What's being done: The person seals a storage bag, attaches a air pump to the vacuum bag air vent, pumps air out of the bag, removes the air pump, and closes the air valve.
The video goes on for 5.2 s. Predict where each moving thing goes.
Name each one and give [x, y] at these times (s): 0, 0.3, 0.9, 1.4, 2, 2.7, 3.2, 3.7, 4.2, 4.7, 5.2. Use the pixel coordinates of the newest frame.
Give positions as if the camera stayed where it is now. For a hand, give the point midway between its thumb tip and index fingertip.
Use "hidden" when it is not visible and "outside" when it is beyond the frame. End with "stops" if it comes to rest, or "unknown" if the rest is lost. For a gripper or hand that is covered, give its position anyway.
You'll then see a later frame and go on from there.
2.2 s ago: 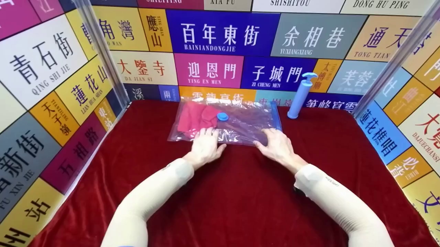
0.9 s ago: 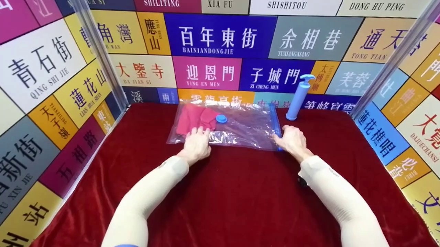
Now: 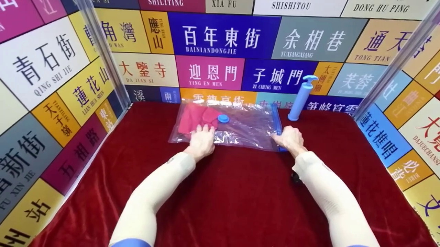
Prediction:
clear vacuum bag with pink cloth: [227, 126] [227, 125] [227, 125] [227, 125] [226, 127] [226, 130] [226, 133] [225, 135] [224, 137] stops
left hand: [217, 133] [219, 134] [221, 133] [219, 135] [220, 135] [220, 140] [218, 145] [216, 149] [215, 153] [214, 154] [226, 157]
right hand: [282, 133] [282, 133] [282, 133] [284, 134] [283, 136] [284, 140] [284, 143] [283, 145] [283, 148] stops

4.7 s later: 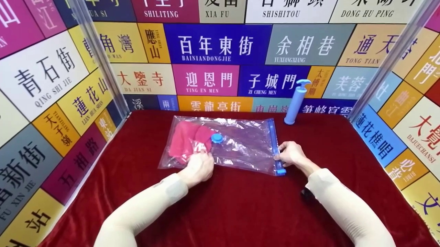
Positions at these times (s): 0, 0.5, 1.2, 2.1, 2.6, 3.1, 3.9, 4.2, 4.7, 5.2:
small blue sealing clip: [280, 172] [280, 172] [280, 172] [280, 172] [280, 172] [280, 172] [280, 172] [280, 172] [264, 165] [262, 160]
left hand: [212, 160] [224, 161] [251, 165] [273, 164] [273, 163] [268, 169] [267, 170] [267, 170] [265, 167] [265, 164]
right hand: [280, 153] [280, 154] [280, 152] [280, 149] [279, 149] [278, 155] [280, 155] [279, 154] [276, 160] [268, 160]

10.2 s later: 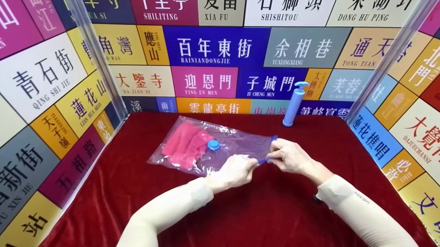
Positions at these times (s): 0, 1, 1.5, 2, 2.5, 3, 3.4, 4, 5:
small blue sealing clip: [268, 159] [269, 157] [269, 155] [269, 153] [270, 150] [271, 148] [271, 146] [272, 143] [276, 140]
right hand: [271, 157] [273, 154] [273, 153] [275, 150] [276, 147] [276, 144] [277, 143] [278, 141] [282, 140]

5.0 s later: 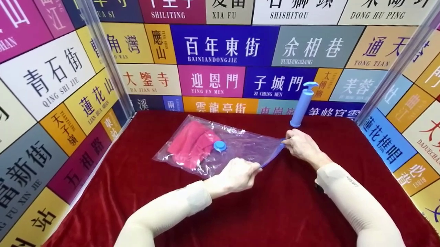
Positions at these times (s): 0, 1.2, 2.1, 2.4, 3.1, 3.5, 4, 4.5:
clear vacuum bag with pink cloth: [222, 148] [222, 150] [223, 150] [225, 151] [226, 153] [228, 154] [230, 154] [233, 154]
small blue sealing clip: [284, 143] [286, 140] [294, 141] stops
left hand: [261, 168] [259, 171] [264, 171] [253, 163] [196, 141] [179, 142] [174, 147] [176, 153]
right hand: [290, 141] [294, 141] [279, 153] [281, 153] [281, 154] [283, 154] [286, 153] [290, 153]

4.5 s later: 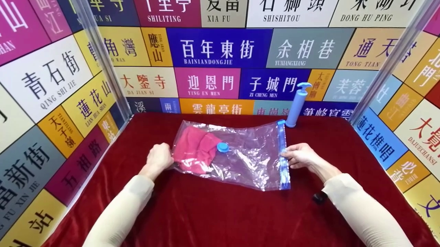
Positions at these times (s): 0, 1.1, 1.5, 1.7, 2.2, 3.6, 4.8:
clear vacuum bag with pink cloth: [230, 154] [237, 160] stops
left hand: [173, 154] [179, 164] [188, 156] [195, 154] [216, 150] [230, 152] [232, 154]
right hand: [285, 152] [296, 160] [296, 156] [291, 153] [272, 151] [235, 150] [236, 153]

